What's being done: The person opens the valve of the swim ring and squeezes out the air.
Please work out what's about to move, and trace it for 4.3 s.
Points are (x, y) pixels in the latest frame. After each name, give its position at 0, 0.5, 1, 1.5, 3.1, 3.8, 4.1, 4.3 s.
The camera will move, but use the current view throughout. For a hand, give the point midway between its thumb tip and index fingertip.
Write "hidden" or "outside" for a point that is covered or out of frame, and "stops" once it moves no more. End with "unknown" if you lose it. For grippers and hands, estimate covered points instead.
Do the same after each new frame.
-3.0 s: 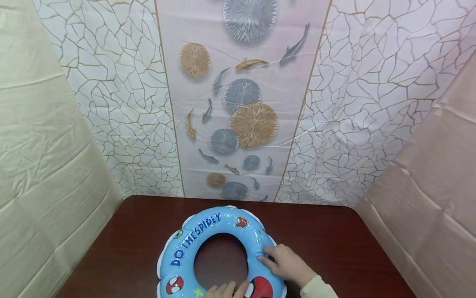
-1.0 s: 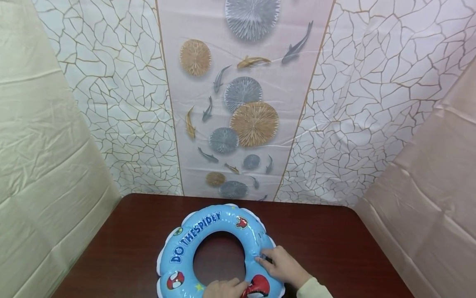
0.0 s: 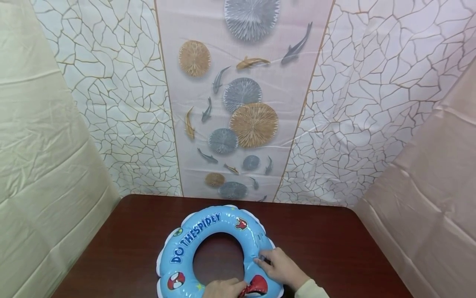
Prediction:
left hand: outside outside outside outside outside (268, 289) stops

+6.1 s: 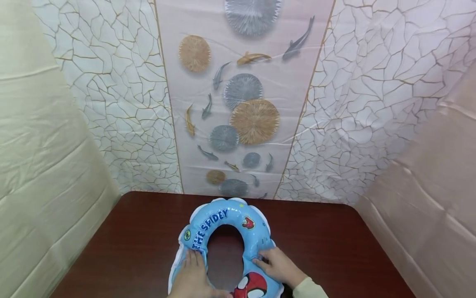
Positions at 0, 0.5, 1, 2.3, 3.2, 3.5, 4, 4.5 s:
blue Spider-Man swim ring: (226, 252) (228, 251) (228, 251) (229, 251) (230, 252) (235, 252) stops
left hand: (217, 267) (224, 273) (223, 274) (224, 276) (227, 278) (234, 285) (235, 286) (239, 283)

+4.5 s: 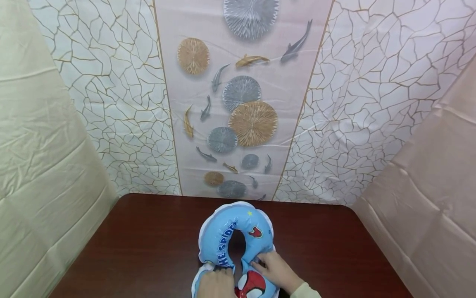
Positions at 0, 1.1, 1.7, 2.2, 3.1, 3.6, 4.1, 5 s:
left hand: (238, 285) (234, 285) (228, 264) (229, 268) (230, 273) (229, 273) (230, 277) (228, 271)

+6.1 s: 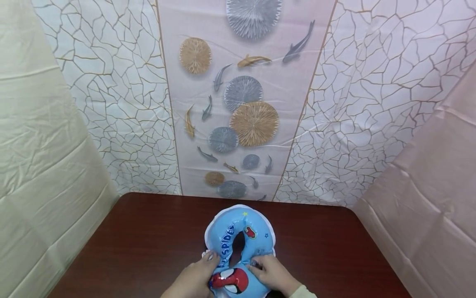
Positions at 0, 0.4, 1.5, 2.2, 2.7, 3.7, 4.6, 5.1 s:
left hand: (229, 276) (217, 271) (236, 261) (235, 271) (234, 272) (235, 271) (235, 270) (237, 265)

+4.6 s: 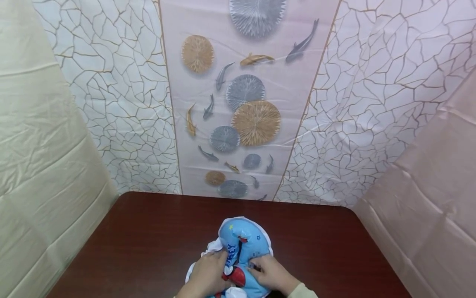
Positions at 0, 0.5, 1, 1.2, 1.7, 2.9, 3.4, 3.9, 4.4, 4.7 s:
left hand: (236, 271) (238, 265) (235, 266) (231, 254) (241, 256) (242, 262) stops

